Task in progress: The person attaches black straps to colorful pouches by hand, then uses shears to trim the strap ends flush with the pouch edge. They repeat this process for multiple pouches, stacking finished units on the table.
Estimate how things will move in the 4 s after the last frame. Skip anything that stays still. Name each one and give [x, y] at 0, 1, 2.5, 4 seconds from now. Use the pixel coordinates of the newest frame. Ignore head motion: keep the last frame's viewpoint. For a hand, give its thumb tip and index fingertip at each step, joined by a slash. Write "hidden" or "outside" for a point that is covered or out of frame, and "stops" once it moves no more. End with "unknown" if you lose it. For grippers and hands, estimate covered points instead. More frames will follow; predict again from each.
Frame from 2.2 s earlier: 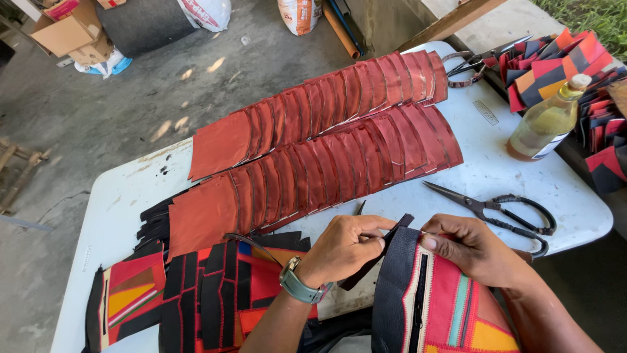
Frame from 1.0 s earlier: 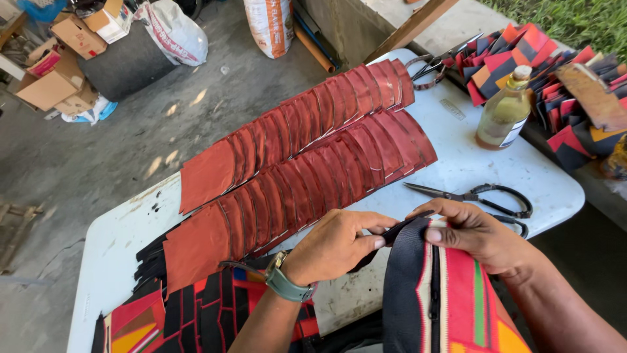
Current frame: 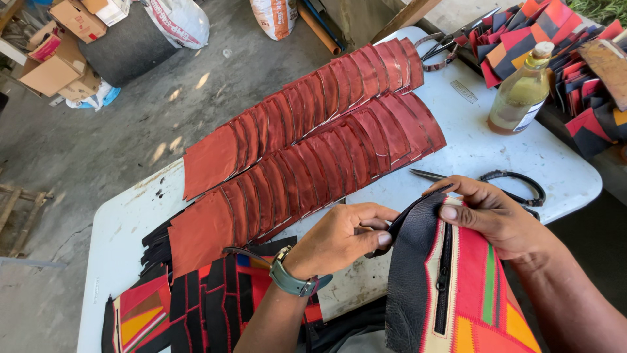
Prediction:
patchwork zip pouch panel with red backing: [462, 279] [460, 277] [469, 264] [454, 246]
black strap: [402, 218] [399, 232] [402, 241] [387, 229]
left hand: [387, 238]/[401, 220] [386, 254]/[400, 232] [381, 277]/[397, 252] [372, 255]/[367, 231]
right hand: [443, 209]/[427, 197] [463, 197]/[451, 181] [492, 184]/[485, 164] [479, 187]/[479, 170]

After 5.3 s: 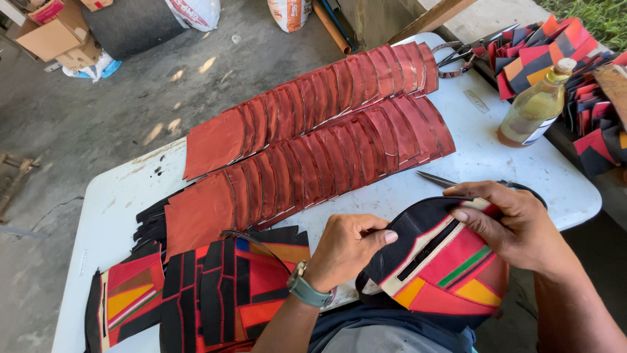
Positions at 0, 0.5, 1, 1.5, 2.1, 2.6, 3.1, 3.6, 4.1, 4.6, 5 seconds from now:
patchwork zip pouch panel with red backing: [446, 263] [435, 265] [426, 254] [423, 255] [431, 241] [426, 245] [398, 248] [409, 260] [411, 262] [402, 263] [408, 261]
black strap: [397, 219] [401, 210] [424, 204] [416, 210] [399, 210] [350, 242] [335, 275] [340, 269] stops
large black-handled shears: [446, 182] [446, 182] [446, 182] [446, 182] [446, 182] [446, 182] [446, 182] [475, 194] [476, 198] [405, 257] [404, 260]
left hand: [393, 235]/[386, 229] [405, 218]/[401, 209] [422, 212]/[419, 208] [411, 217]/[402, 216] [386, 230]/[375, 226] [321, 236]/[318, 224] [336, 248]/[321, 258] [340, 250]/[331, 248] [339, 253]/[338, 246] [335, 256]/[335, 248] [337, 259]/[336, 255]
right hand: [460, 216]/[454, 196] [441, 221]/[436, 200] [434, 217]/[430, 201] [427, 210]/[424, 208] [454, 192]/[454, 185] [461, 296]/[465, 282] [385, 328]/[376, 315] [477, 228]/[477, 195] [515, 231]/[512, 200] [431, 276]/[430, 251] [435, 289]/[432, 259]

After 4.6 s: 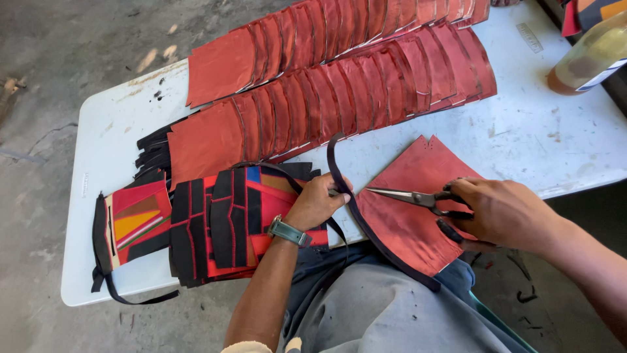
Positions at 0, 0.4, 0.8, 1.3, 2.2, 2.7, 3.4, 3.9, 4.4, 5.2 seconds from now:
patchwork zip pouch panel with red backing: [419, 209] [425, 208] [421, 207] [418, 205] [421, 206] [423, 207] [463, 168] [407, 152] [447, 117] [488, 74]
black strap: [354, 206] [354, 208] [351, 204] [352, 204] [351, 203] [352, 203] [383, 151] [377, 189] [321, 171] [379, 145]
large black-handled shears: [429, 201] [424, 204] [421, 202] [415, 199] [416, 198] [447, 183] [597, 163] stops
left hand: [349, 197]/[350, 189] [350, 200]/[350, 196] [347, 196]/[348, 192] [347, 195]/[349, 192] [348, 196]/[350, 192] [348, 194]/[350, 191] [376, 172]/[381, 169] [376, 156]/[378, 163] [354, 170]/[367, 130] [382, 178]/[389, 153]
right hand: [451, 222]/[453, 198] [451, 235]/[452, 207] [450, 215]/[448, 200] [443, 215]/[437, 202] [444, 209]/[441, 196] [481, 201]/[462, 183] [530, 152]/[516, 153] [450, 203]/[397, 230] [484, 138]/[494, 94] [519, 121]/[545, 68]

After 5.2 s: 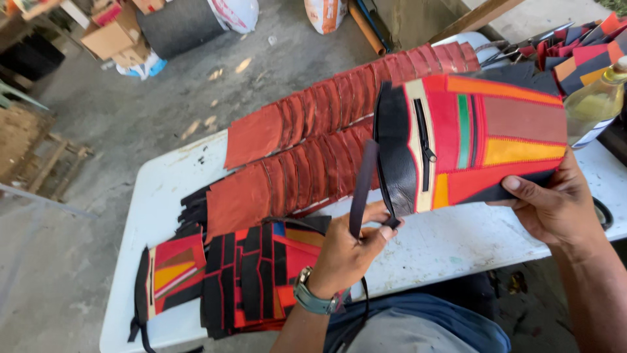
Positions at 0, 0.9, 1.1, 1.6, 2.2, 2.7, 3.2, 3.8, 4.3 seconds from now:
patchwork zip pouch panel with red backing: [475, 140] [457, 156] [462, 149] [219, 187] [166, 278] [161, 276] [160, 276] [175, 258] [175, 258]
black strap: [385, 201] [387, 222] [385, 200] [177, 192] [143, 338] [112, 309] [117, 281] [130, 331] [130, 331]
black strap: [364, 289] [364, 289] [364, 289] [364, 289] [364, 289] [364, 289] [364, 289] [354, 254] [385, 229]
left hand: [389, 230]/[395, 208] [372, 76]/[383, 86] [388, 158]/[394, 149] [190, 211]/[184, 183] [136, 292]/[116, 285] [122, 290]/[103, 281] [125, 270]/[107, 271] [329, 246]/[342, 239] [398, 282]/[410, 251]
right hand: [510, 178]/[523, 134] [501, 196]/[507, 157] [502, 186]/[511, 148] [450, 213]/[456, 219] [425, 216]/[422, 217] [424, 219]/[428, 218] [405, 234]/[403, 224] [362, 242]/[354, 231] [390, 194]/[384, 187]

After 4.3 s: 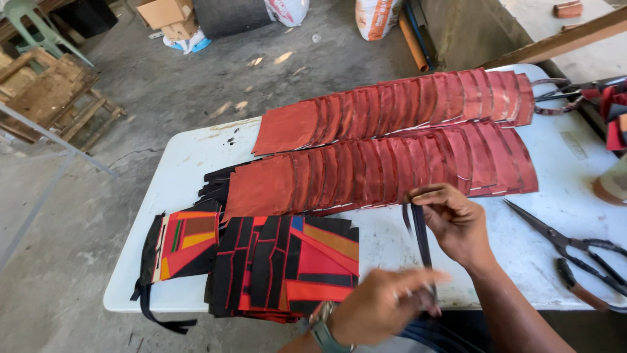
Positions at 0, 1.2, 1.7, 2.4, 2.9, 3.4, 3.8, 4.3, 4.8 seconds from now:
patchwork zip pouch panel with red backing: hidden hidden [510, 161] [577, 82] [472, 172] [502, 270] [511, 304] [513, 327] [512, 325]
black strap: [423, 245] [457, 248] [447, 256] [437, 246] [441, 265] [449, 309] [425, 233] [467, 238] [471, 237]
left hand: [417, 303]/[436, 273] [415, 187]/[416, 190] [424, 211]/[425, 216] [432, 165]/[434, 162] [445, 175]/[452, 188] [459, 262]/[445, 263] [434, 207]/[434, 185] [456, 238]/[472, 226] [459, 241]/[474, 229]
right hand: [421, 211]/[417, 203] [485, 225]/[484, 194] [549, 106]/[535, 109] [548, 141]/[560, 107] [466, 269]/[455, 223] [521, 252]/[544, 222] [547, 266]/[536, 248] [509, 266]/[498, 254] [505, 265]/[492, 259]

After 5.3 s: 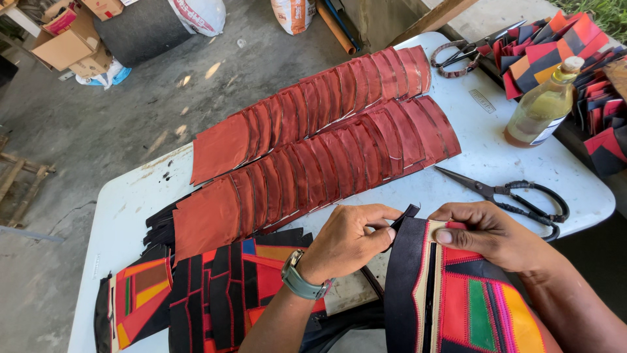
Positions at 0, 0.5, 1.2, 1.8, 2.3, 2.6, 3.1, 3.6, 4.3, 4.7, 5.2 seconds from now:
patchwork zip pouch panel with red backing: [458, 294] [455, 296] [453, 295] [470, 303] [483, 293] [485, 295] [480, 296] [481, 293] [477, 288] [487, 286] [484, 279]
black strap: [395, 228] [402, 221] [405, 222] [404, 233] [404, 251] [411, 243] [409, 246] [409, 250] [405, 260] [423, 251] [415, 263]
left hand: [391, 232]/[401, 216] [401, 227]/[404, 220] [398, 226]/[406, 219] [398, 236]/[411, 227] [412, 240]/[418, 234] [404, 253]/[419, 228] [406, 254]/[420, 232] [406, 259]/[420, 240] [399, 271]/[410, 252] [417, 262]/[423, 258] [404, 282]/[416, 261]
right hand: [439, 237]/[429, 235] [437, 234]/[425, 234] [425, 237]/[414, 223] [435, 229]/[426, 220] [452, 228]/[443, 218] [459, 218]/[446, 207] [458, 217]/[447, 203] [467, 212]/[458, 198] [478, 205]/[471, 190] [487, 202]/[480, 187] [494, 194]/[487, 177]

